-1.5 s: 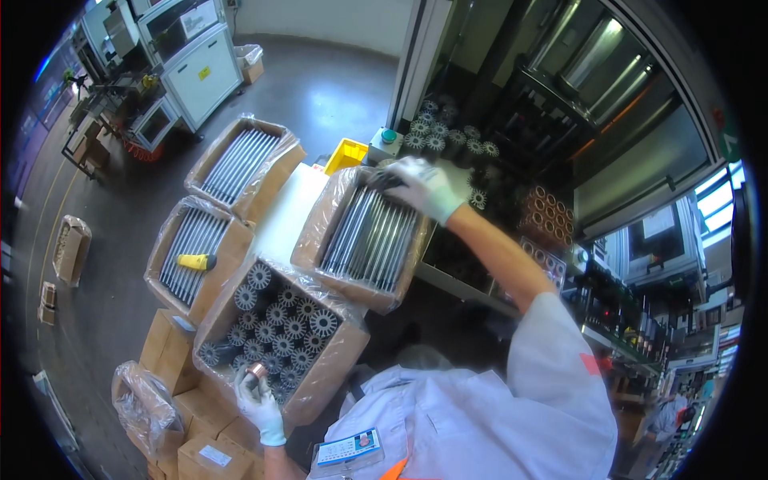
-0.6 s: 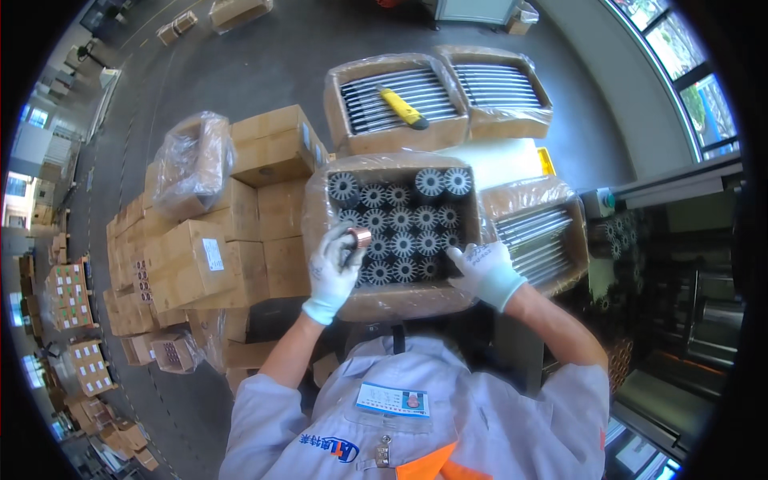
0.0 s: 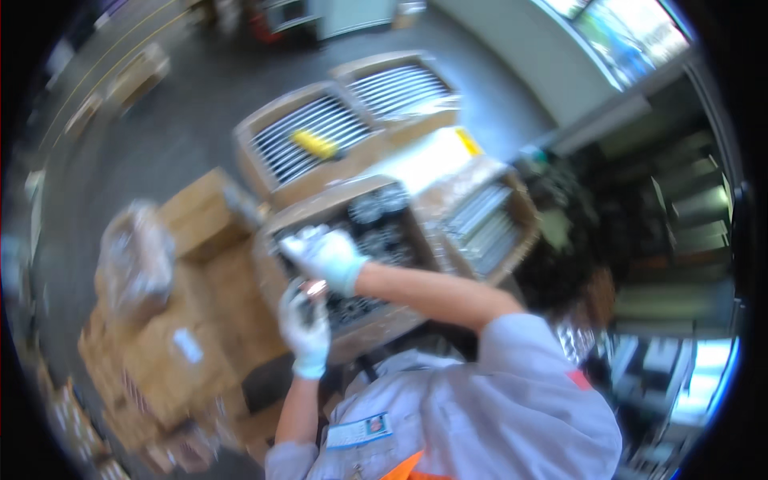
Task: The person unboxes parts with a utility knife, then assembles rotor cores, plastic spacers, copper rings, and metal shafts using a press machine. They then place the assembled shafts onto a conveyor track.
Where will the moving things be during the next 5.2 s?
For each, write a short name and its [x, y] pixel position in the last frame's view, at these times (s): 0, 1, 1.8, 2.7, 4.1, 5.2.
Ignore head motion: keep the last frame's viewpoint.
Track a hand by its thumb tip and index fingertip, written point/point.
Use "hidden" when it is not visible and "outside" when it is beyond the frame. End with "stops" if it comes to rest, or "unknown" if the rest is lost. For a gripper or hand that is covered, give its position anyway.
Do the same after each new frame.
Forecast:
copper ring: [313, 289] [542, 294] [573, 243] [601, 212] [613, 225] hidden
slotted steel rotor core: [292, 246] [564, 205] [572, 213] hidden hidden [566, 214]
assembled rotor shaft: hidden [619, 228] [618, 221] [608, 424] hidden hidden
left hand: [317, 299]/[310, 293] [536, 301]/[535, 293] [570, 244]/[566, 242] [595, 211]/[598, 209] [602, 226]/[611, 216] [552, 218]/[565, 214]
right hand: [300, 255]/[294, 244] [562, 210]/[568, 209] [611, 213]/[619, 221] [604, 420]/[609, 428] [591, 298]/[597, 287] [587, 248]/[584, 241]

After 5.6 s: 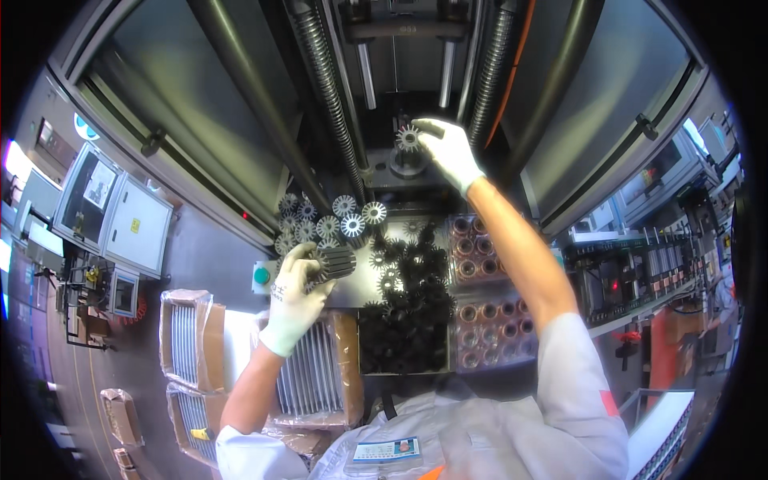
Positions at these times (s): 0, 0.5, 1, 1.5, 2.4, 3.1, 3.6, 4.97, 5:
slotted steel rotor core: [330, 263] [393, 157] [410, 125] [397, 151] [407, 158] stops
black plastic spacer: [409, 138] [421, 162] hidden hidden hidden hidden hidden hidden hidden
black plastic spacer: hidden hidden hidden [406, 274] [443, 252] [414, 127] hidden hidden hidden
metal shaft: hidden hidden hidden hidden [282, 339] [280, 334] [393, 96] hidden hidden
left hand: [330, 284]/[316, 271] [388, 174]/[375, 161] [414, 129]/[402, 115] [401, 165]/[393, 152] [291, 339]/[283, 336] [300, 348]/[293, 339] [414, 125]/[408, 117] [502, 332]/[503, 326] [507, 329]/[508, 323]
right hand: [421, 139]/[413, 124] [424, 174]/[426, 155] [427, 276]/[419, 258] [411, 293]/[413, 286] [433, 270]/[432, 263] [419, 135]/[412, 121] [461, 196]/[449, 178] [553, 269]/[550, 254] [557, 268]/[553, 252]

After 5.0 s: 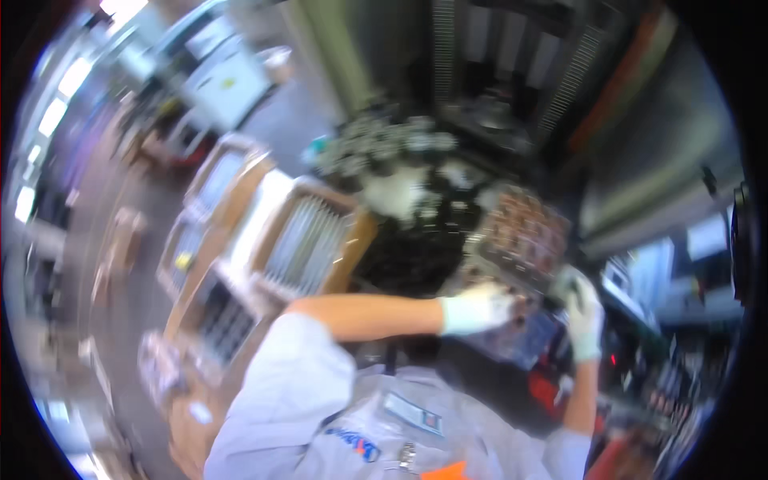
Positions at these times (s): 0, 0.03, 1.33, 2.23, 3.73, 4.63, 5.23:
yellow utility knife: [184, 260] [184, 260] [205, 220] [177, 449] [163, 424] hidden hidden
copper ring: hidden hidden [253, 437] [253, 459] [251, 451] [342, 376] [348, 268]
left hand: [495, 319]/[499, 314] [502, 319]/[506, 314] [246, 438]/[256, 432] [248, 457]/[254, 458] [249, 450]/[252, 452] [332, 375]/[343, 370] [343, 270]/[348, 269]
right hand: [574, 295]/[578, 279] [578, 296]/[582, 279] [219, 210]/[207, 208] [183, 440]/[184, 444] [175, 420]/[174, 419] [447, 242]/[458, 218] [482, 120]/[512, 115]

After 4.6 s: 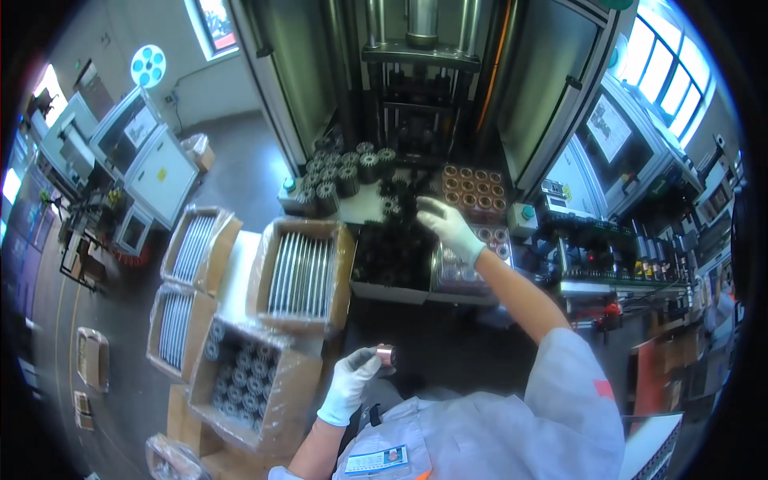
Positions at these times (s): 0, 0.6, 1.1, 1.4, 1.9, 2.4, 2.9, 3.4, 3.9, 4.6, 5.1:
copper ring: [384, 355] [350, 266] [384, 193] [400, 138] [395, 140] [402, 140] [410, 141] [410, 141] hidden hidden hidden
slotted steel rotor core: hidden [418, 132] [416, 135] [507, 224] [623, 243] hidden hidden hidden hidden hidden hidden
slotted steel rotor core: [326, 194] [326, 194] [326, 194] hidden hidden hidden hidden [306, 202] [319, 207] [362, 157] [404, 100]
black plastic spacer: hidden hidden hidden hidden hidden hidden hidden hidden [431, 203] [416, 113] hidden
metal shaft: hidden hidden [416, 149] [492, 210] [621, 231] hidden hidden hidden hidden hidden hidden
left hand: [376, 358]/[382, 352] [346, 269]/[349, 270] [381, 196]/[377, 190] [400, 149]/[401, 145] [392, 145]/[390, 136] [395, 158]/[390, 146] [386, 153]/[382, 135] [307, 216]/[311, 198] [307, 219]/[311, 205] [358, 174]/[349, 160] [408, 112]/[403, 101]
right hand: [418, 215]/[417, 201] [404, 135]/[425, 124] [405, 126]/[406, 129] [491, 232]/[499, 227] [614, 245]/[628, 241] [610, 255]/[627, 246] [462, 218]/[455, 204] [403, 201]/[399, 199] [432, 210]/[424, 201] [427, 110]/[421, 103] [416, 180]/[414, 172]

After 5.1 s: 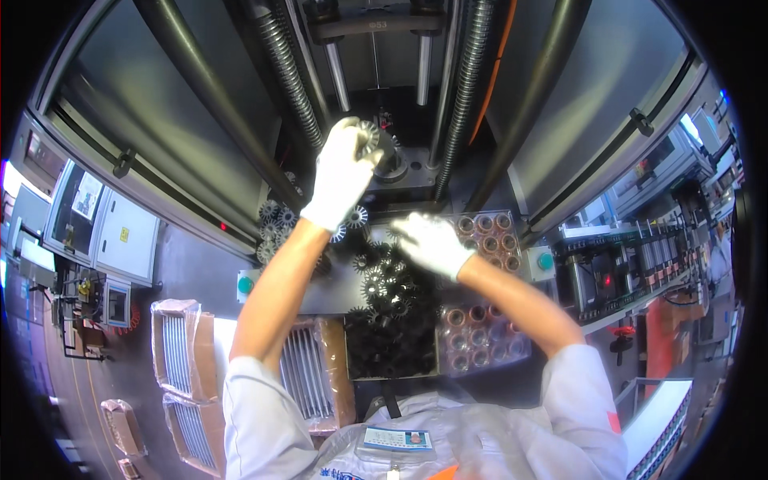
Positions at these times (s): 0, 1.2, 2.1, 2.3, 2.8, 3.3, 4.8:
slotted steel rotor core: [367, 138] [386, 158] [386, 158] [386, 158] [386, 158] [386, 158] hidden
black plastic spacer: hidden [362, 261] [395, 138] [388, 133] [389, 147] hidden hidden
metal shaft: hidden hidden [307, 354] [304, 382] [320, 207] [369, 65] hidden
left hand: [376, 155]/[365, 140] [310, 348]/[299, 334] [311, 348]/[303, 331] [319, 391]/[317, 383] [342, 228]/[336, 215] [390, 69]/[389, 83] outside
right hand: [402, 240]/[398, 226] [387, 260]/[363, 248] [404, 136]/[399, 123] [394, 141]/[385, 130] [411, 154]/[393, 136] [533, 288]/[527, 277] [492, 259]/[484, 239]

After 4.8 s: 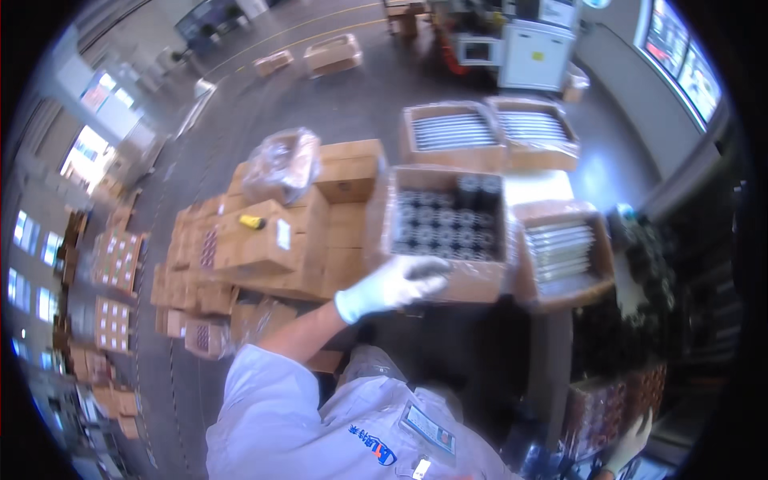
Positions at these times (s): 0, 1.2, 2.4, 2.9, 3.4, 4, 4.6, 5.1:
yellow utility knife: [252, 222] [301, 204] [260, 172] [308, 150] [426, 103] [442, 141] stops
empty cardboard box with plastic liner: [282, 166] [285, 147] [284, 169] [284, 170] [295, 178] [291, 167] hidden hidden
copper ring: hidden hidden hidden hidden hidden hidden [607, 443] [634, 436]
left hand: [442, 285]/[447, 270] [278, 167]/[283, 161] [273, 190]/[274, 192] [271, 190]/[274, 191] [261, 193]/[251, 186] [375, 207]/[384, 188] [596, 448]/[602, 446] [634, 436]/[636, 431]
right hand: [642, 418]/[651, 409] [313, 220]/[325, 207] [276, 174]/[270, 177] [315, 152]/[321, 153] [434, 121]/[432, 102] [443, 284]/[448, 263] [550, 462]/[571, 458] [586, 443]/[597, 437]

